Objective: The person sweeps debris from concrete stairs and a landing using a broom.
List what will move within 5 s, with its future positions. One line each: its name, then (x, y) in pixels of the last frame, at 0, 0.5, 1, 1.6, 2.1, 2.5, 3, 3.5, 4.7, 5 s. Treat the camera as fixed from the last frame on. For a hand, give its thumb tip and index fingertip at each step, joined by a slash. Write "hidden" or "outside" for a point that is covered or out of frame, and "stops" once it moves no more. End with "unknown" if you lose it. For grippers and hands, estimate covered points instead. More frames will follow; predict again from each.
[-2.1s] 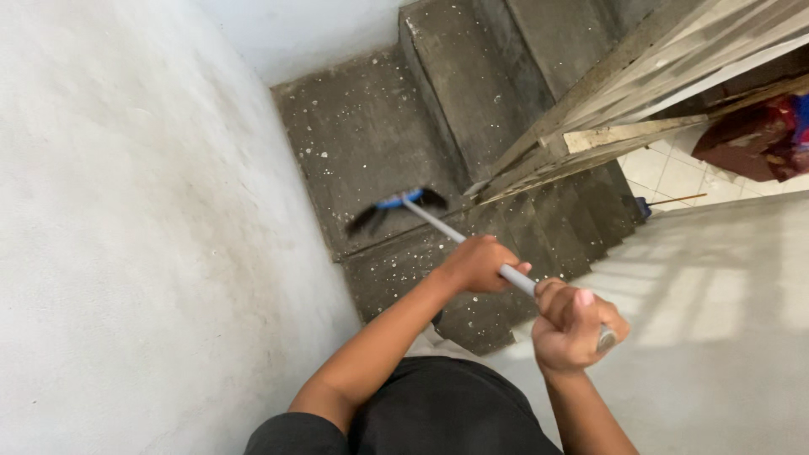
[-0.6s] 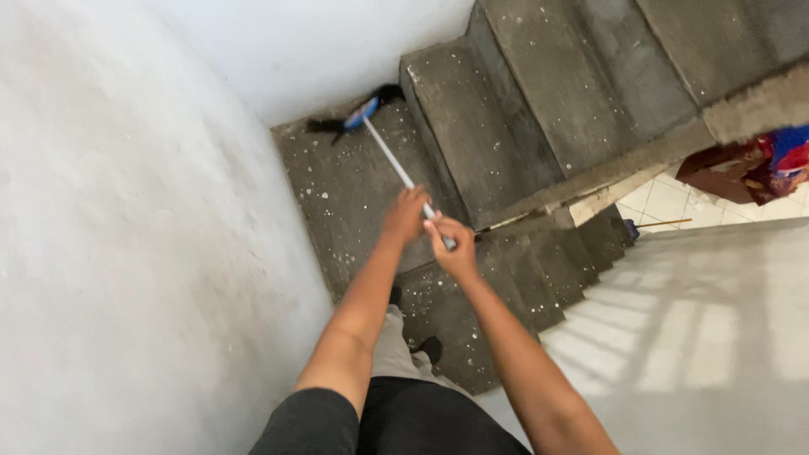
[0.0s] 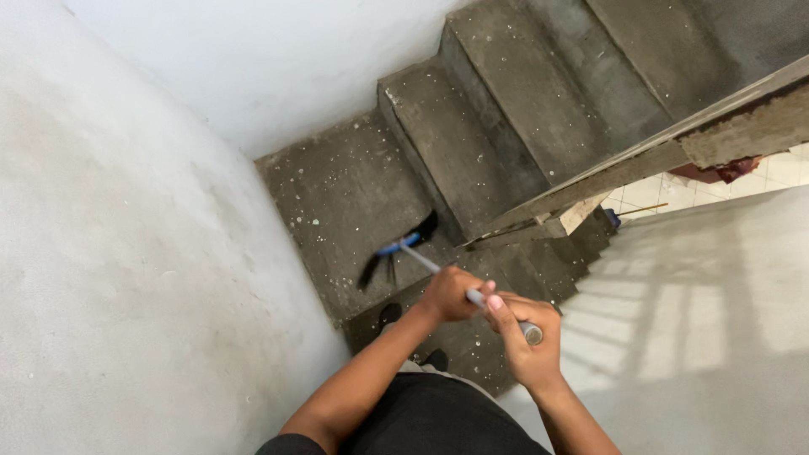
broom with grey handle, blue head and black bristles: (431, 265) (318, 210) (385, 278) (375, 202) (410, 236) (387, 186) (464, 274) (409, 180) (434, 298) (375, 280)
left hand: (494, 292)/(474, 304) (360, 247)/(356, 243) (463, 279)/(450, 294) (428, 244)/(416, 242) (489, 269)/(463, 279) (430, 224)/(420, 226) (532, 307)/(511, 310) (444, 224)/(429, 217) (485, 315)/(477, 308) (424, 295)/(410, 293)
right hand: (494, 299)/(493, 327) (345, 273)/(359, 281) (475, 284)/(487, 315) (420, 259)/(432, 274) (500, 271)/(496, 302) (423, 250)/(440, 263) (562, 287)/(555, 322) (443, 254)/(454, 269) (538, 374)/(538, 390) (422, 344)/(445, 349)

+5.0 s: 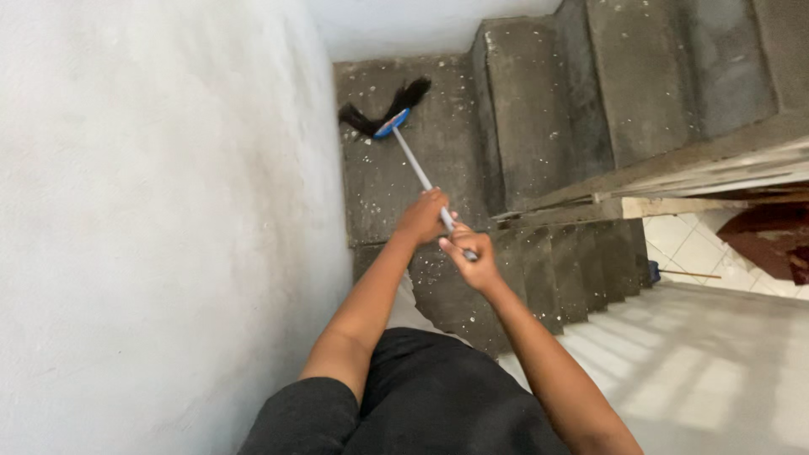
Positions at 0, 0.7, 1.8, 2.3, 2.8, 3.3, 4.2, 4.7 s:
broom with grey handle, blue head and black bristles: (420, 173) (452, 277) (491, 186) (525, 247) (475, 75) (487, 156) (404, 116) (434, 119)
left hand: (457, 216)/(444, 208) (523, 301)/(519, 303) (529, 234)/(514, 237) (578, 275)/(558, 280) (500, 137)/(491, 128) (550, 209)/(524, 210) (453, 161)/(434, 172) (501, 175)/(476, 191)
right hand: (442, 241)/(462, 256) (593, 360)/(600, 383) (543, 274)/(543, 290) (640, 255)/(617, 289) (504, 146)/(501, 163) (598, 156)/(579, 192) (446, 160)/(452, 184) (523, 174)/(506, 196)

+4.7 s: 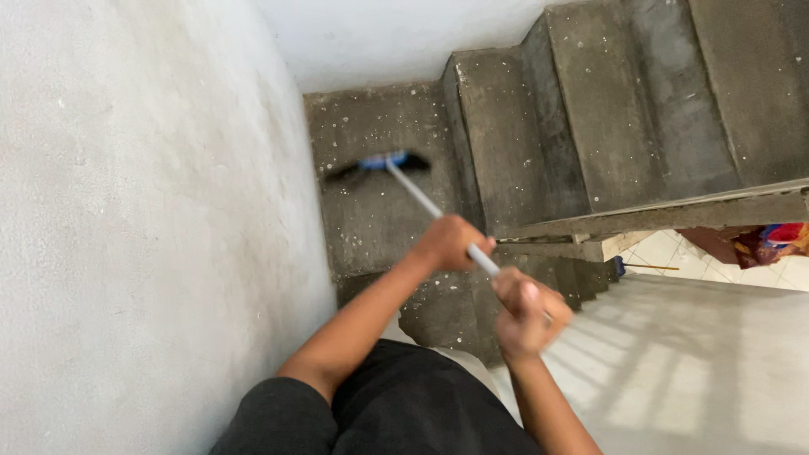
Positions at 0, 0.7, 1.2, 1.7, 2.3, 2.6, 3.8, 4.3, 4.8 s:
broom with grey handle, blue head and black bristles: (427, 203) (449, 249) (445, 223) (535, 295) (489, 149) (419, 132) (495, 337) (480, 372) (495, 396)
left hand: (493, 245)/(470, 259) (511, 295)/(486, 289) (485, 255)/(478, 256) (580, 335)/(554, 336) (501, 197)/(489, 193) (434, 174)/(422, 176) (564, 325)/(547, 334) (539, 365)/(533, 365) (576, 383)/(558, 390)
right hand: (529, 286)/(512, 302) (533, 307)/(529, 332) (512, 300)/(509, 304) (647, 352)/(632, 381) (525, 222)/(515, 234) (434, 197)/(433, 209) (672, 363)/(674, 380) (612, 397)/(620, 424) outside

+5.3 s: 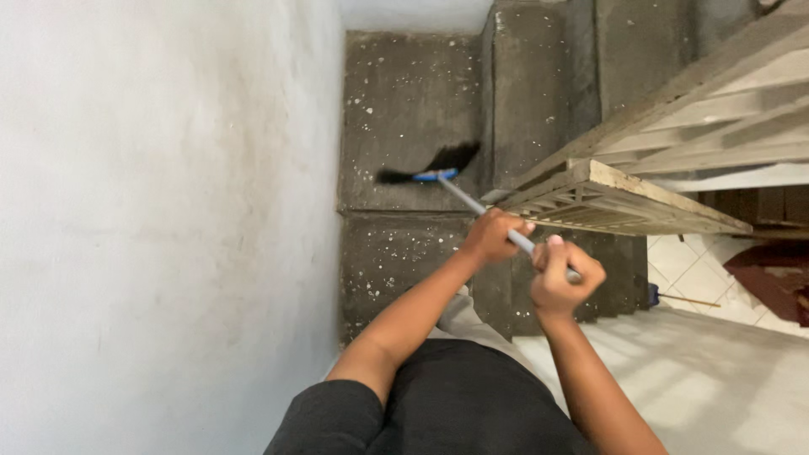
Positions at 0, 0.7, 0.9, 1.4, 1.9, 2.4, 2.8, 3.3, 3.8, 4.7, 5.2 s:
broom with grey handle, blue head and black bristles: (473, 205) (385, 278) (377, 283) (370, 299) (361, 303) (421, 325) (457, 329) (453, 303) (495, 291) (492, 283) (452, 283)
left hand: (532, 232)/(516, 238) (437, 261)/(431, 261) (415, 268)/(411, 260) (404, 288)/(399, 293) (399, 283)/(393, 288) (455, 298)/(448, 305) (492, 300)/(484, 309) (481, 280)/(474, 287) (526, 258)/(521, 275) (524, 255)/(521, 264) (483, 263)/(481, 266)
right hand: (557, 237)/(546, 268) (452, 243)/(457, 257) (400, 267)/(426, 270) (400, 310)/(417, 298) (389, 292)/(408, 285) (464, 311)/(482, 309) (521, 327)/(541, 323) (510, 294)/(520, 298) (555, 263)/(565, 273) (551, 263)/(559, 271) (516, 282)/(529, 279)

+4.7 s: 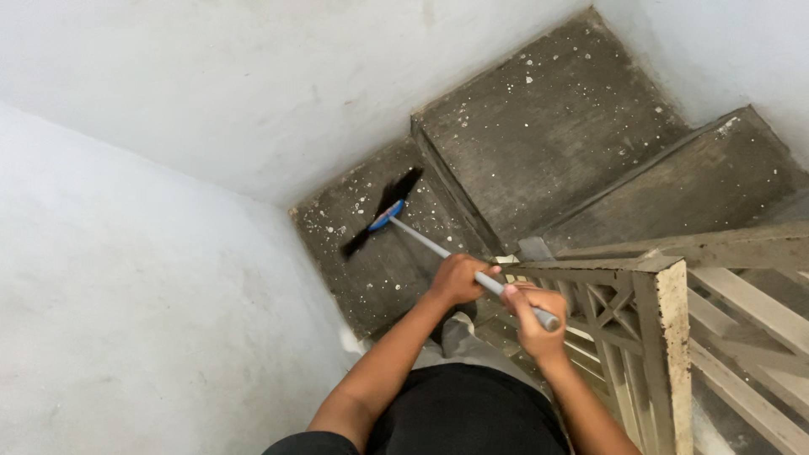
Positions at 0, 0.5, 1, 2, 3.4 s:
broom with grey handle, blue head and black bristles: (439, 249) (410, 214) (451, 247) (358, 249) (384, 323)
left hand: (497, 274)/(484, 280) (456, 246)/(450, 246) (511, 272)/(506, 273) (414, 262)/(402, 267) (425, 314)/(420, 315)
right hand: (512, 287)/(508, 307) (458, 272)/(473, 288) (533, 269)/(530, 285) (415, 299)/(429, 308) (443, 380)/(442, 383)

